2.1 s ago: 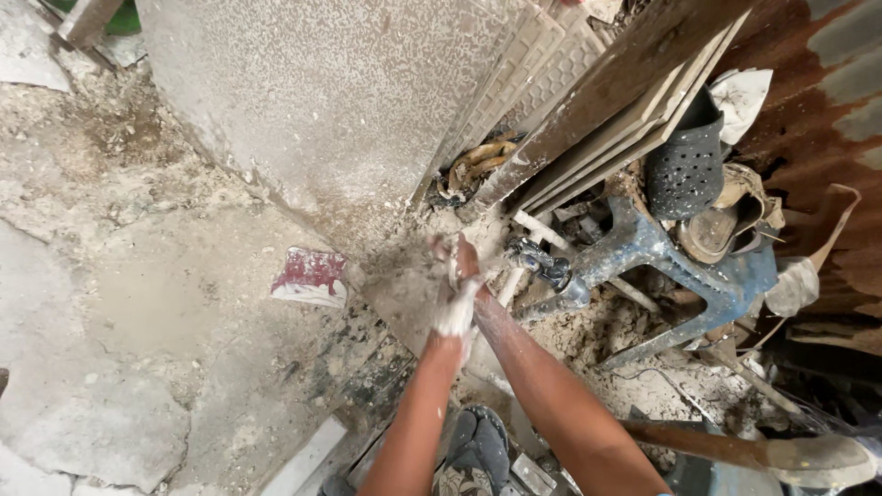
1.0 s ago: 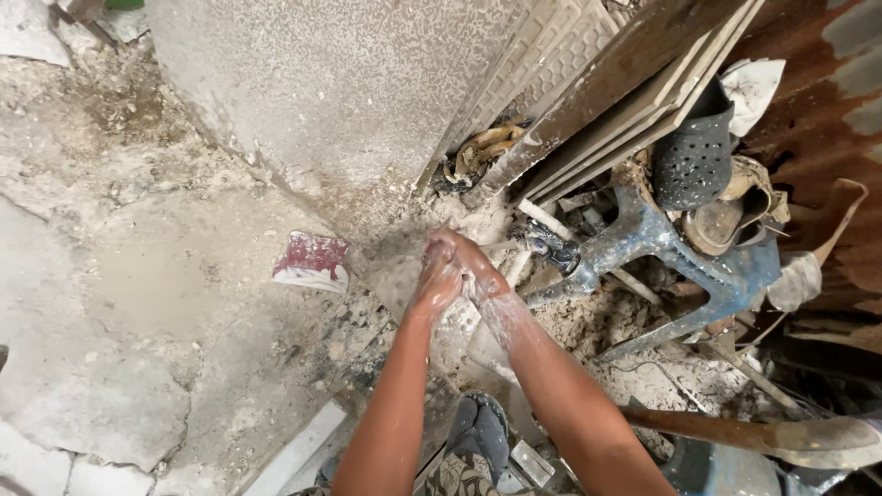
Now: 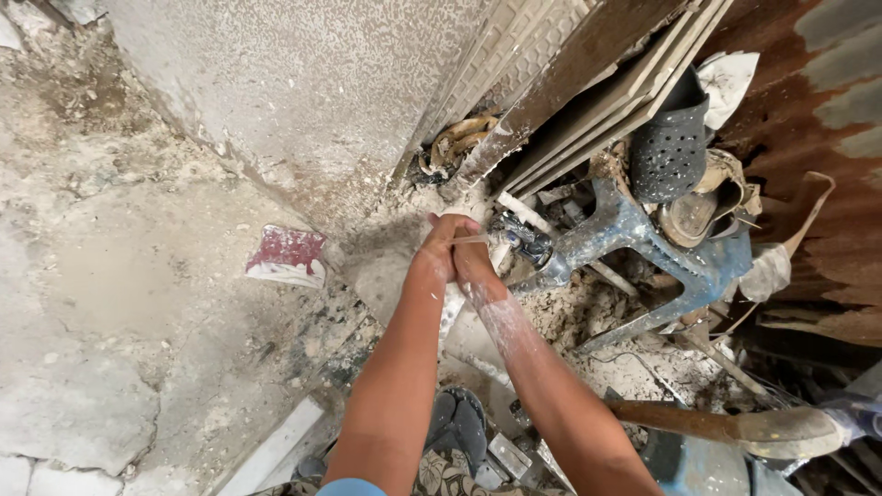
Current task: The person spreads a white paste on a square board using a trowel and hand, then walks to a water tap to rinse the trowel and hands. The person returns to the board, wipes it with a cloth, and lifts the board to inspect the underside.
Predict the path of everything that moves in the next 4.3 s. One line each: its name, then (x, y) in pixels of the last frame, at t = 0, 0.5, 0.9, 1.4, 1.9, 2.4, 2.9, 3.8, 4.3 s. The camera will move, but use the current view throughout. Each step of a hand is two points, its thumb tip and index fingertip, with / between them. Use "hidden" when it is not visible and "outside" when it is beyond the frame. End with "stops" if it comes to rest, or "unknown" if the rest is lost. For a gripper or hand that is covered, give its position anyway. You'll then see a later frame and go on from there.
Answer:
maroon plastic scraper: (287, 256) (287, 256) (287, 256) (287, 256) (287, 256) (287, 256) (287, 253) (410, 278) (450, 263)
left hand: (477, 216)/(480, 227) (453, 218)/(452, 200) (509, 284)/(453, 246) (462, 216)/(462, 229) (480, 266)/(480, 274) (413, 219)/(431, 235) (310, 263)/(283, 275) (387, 284)/(383, 272) (411, 247)/(409, 245)
right hand: (448, 212)/(455, 216) (422, 224)/(425, 229) (401, 195)/(402, 218) (422, 192)/(416, 220) (385, 210)/(398, 231) (394, 214)/(389, 230) (424, 270)/(414, 279) (417, 281)/(426, 282) (449, 272)/(446, 280)

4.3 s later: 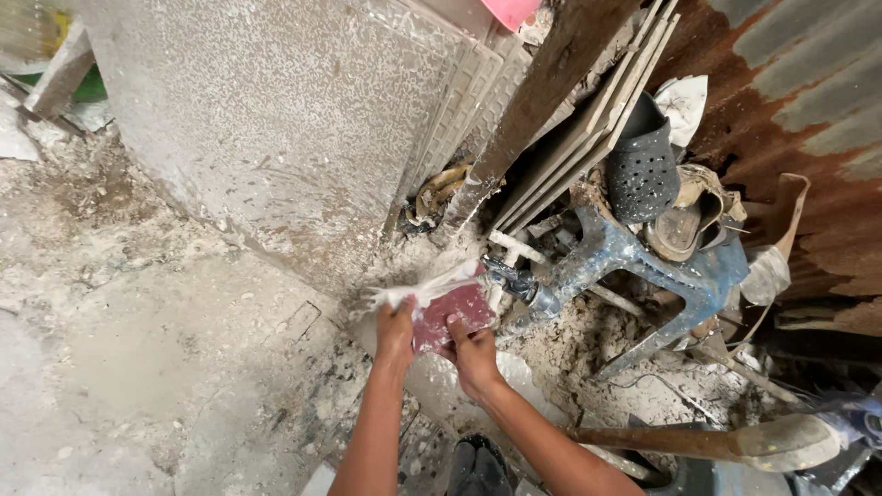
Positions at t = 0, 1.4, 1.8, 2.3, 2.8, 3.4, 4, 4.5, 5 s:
maroon plastic scraper: (449, 310) (447, 305) (440, 314) (443, 310) (457, 300) (446, 311) (432, 324) (441, 317) (438, 319)
left hand: (412, 298)/(409, 296) (413, 312)/(410, 303) (415, 307)/(413, 306) (421, 295)/(424, 303) (434, 295)/(426, 274) (429, 293)/(425, 276) (418, 298)/(415, 283) (421, 295)/(421, 278) (413, 277)/(430, 293)

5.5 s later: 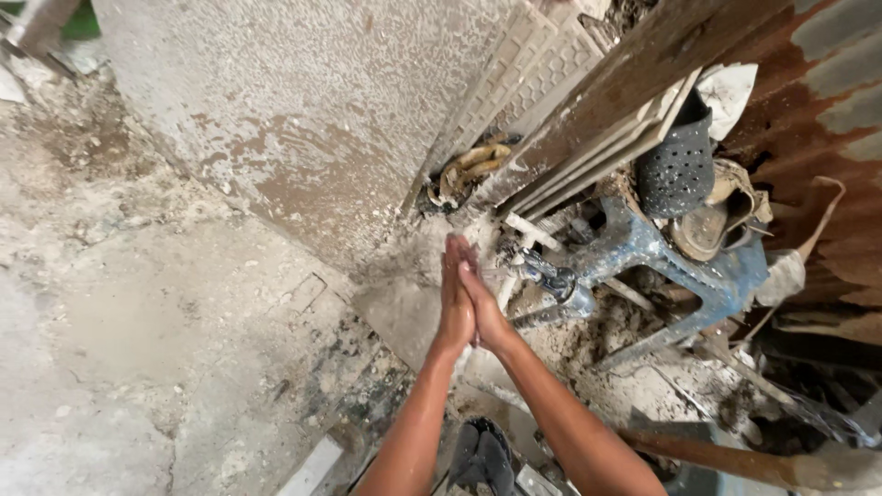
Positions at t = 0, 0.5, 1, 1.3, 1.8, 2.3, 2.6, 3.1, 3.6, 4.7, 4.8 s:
maroon plastic scraper: (464, 282) (453, 274) (442, 288) (448, 278) (418, 272) (467, 275) (436, 268) (432, 279) (450, 277) (345, 268) (372, 268)
left hand: (453, 250)/(447, 218) (442, 276)/(442, 256) (428, 280)/(438, 279) (446, 266)/(429, 240) (459, 266)/(421, 235) (483, 280)/(460, 237) (409, 253)/(418, 255) (395, 246)/(407, 248) (454, 280)/(438, 245) (371, 298)/(338, 279) (392, 292)/(369, 263)
right hand: (459, 268)/(455, 243) (455, 257)/(456, 226) (447, 278)/(429, 261) (464, 261)/(436, 242) (455, 261)/(446, 272) (472, 258)/(466, 249) (449, 275)/(453, 275) (452, 282)/(447, 286) (460, 252)/(443, 248) (443, 270)/(431, 266) (446, 263)/(438, 267)

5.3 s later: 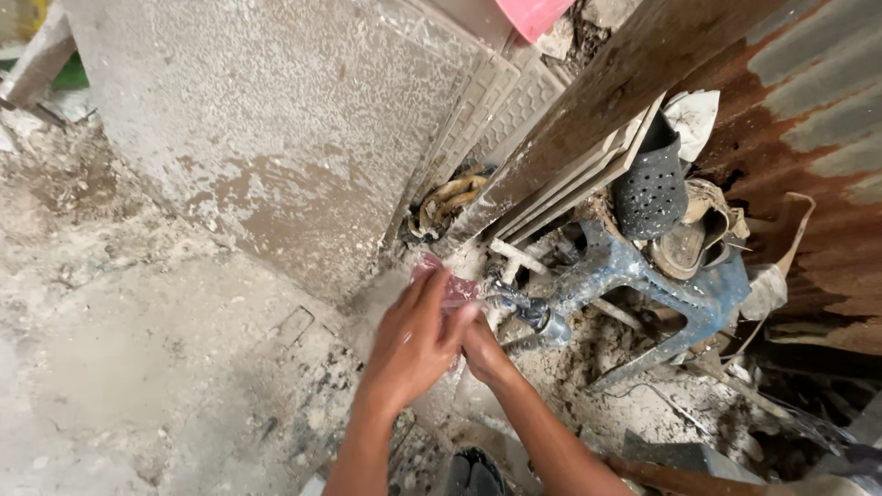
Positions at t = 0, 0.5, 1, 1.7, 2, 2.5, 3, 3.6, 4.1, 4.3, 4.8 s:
maroon plastic scraper: (448, 289) (370, 374) hidden hidden hidden hidden hidden hidden hidden hidden hidden
left hand: (470, 306)/(444, 271) (504, 327)/(486, 327) unknown
right hand: (444, 316)/(435, 306) (441, 345)/(443, 346) unknown

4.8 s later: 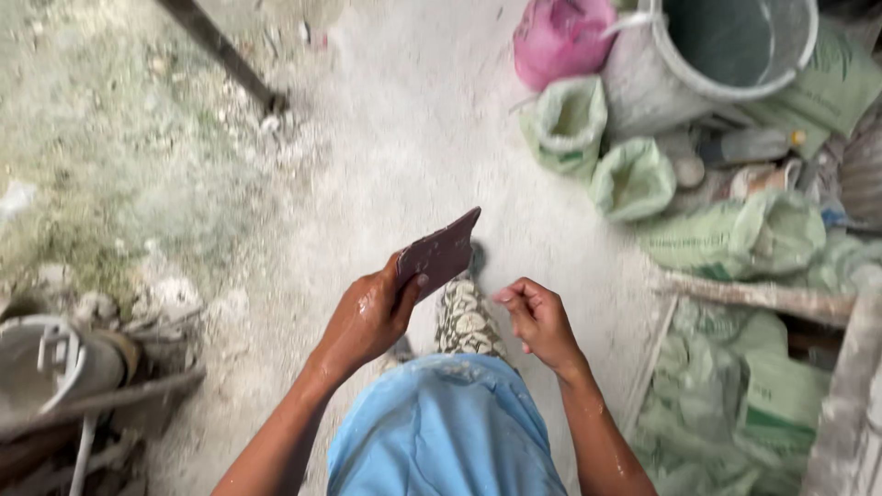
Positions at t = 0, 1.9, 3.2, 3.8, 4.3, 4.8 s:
maroon plastic scraper: (438, 255) outside outside outside (457, 151) (537, 329)
left hand: (418, 279)/(416, 252) outside outside outside (489, 163)/(480, 156) (567, 308)/(558, 291)
right hand: (507, 296)/(500, 310) outside outside outside (349, 53)/(375, 88) (409, 340)/(394, 343)

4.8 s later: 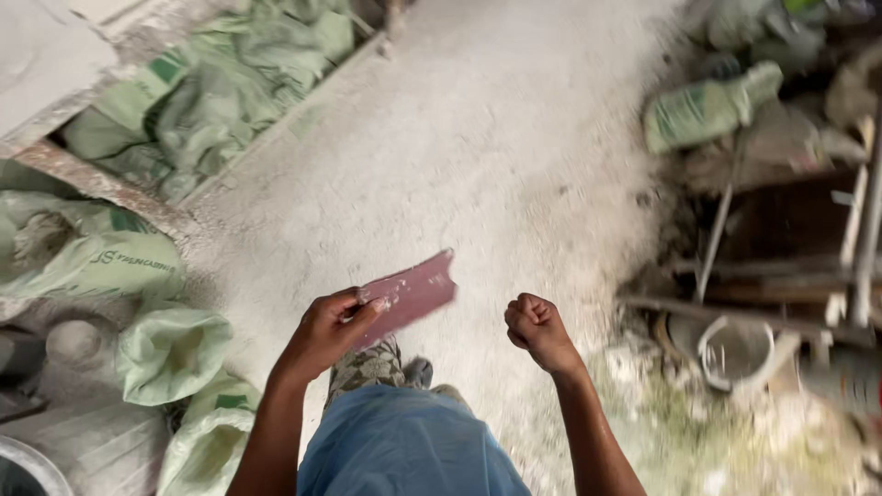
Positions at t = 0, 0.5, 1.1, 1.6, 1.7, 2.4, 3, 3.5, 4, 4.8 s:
maroon plastic scraper: (407, 295) (354, 152) (247, 1) outside outside outside outside stops
white cloth: hidden hidden hidden hidden hidden outside outside outside outside (306, 44)
left hand: (375, 304)/(370, 319) (340, 163)/(335, 183) (246, 37)/(221, 35) outside outside outside outside outside outside (318, 4)/outside
right hand: (509, 322)/(522, 324) (417, 157)/(417, 166) (336, 19)/(346, 15) outside outside outside outside outside outside outside

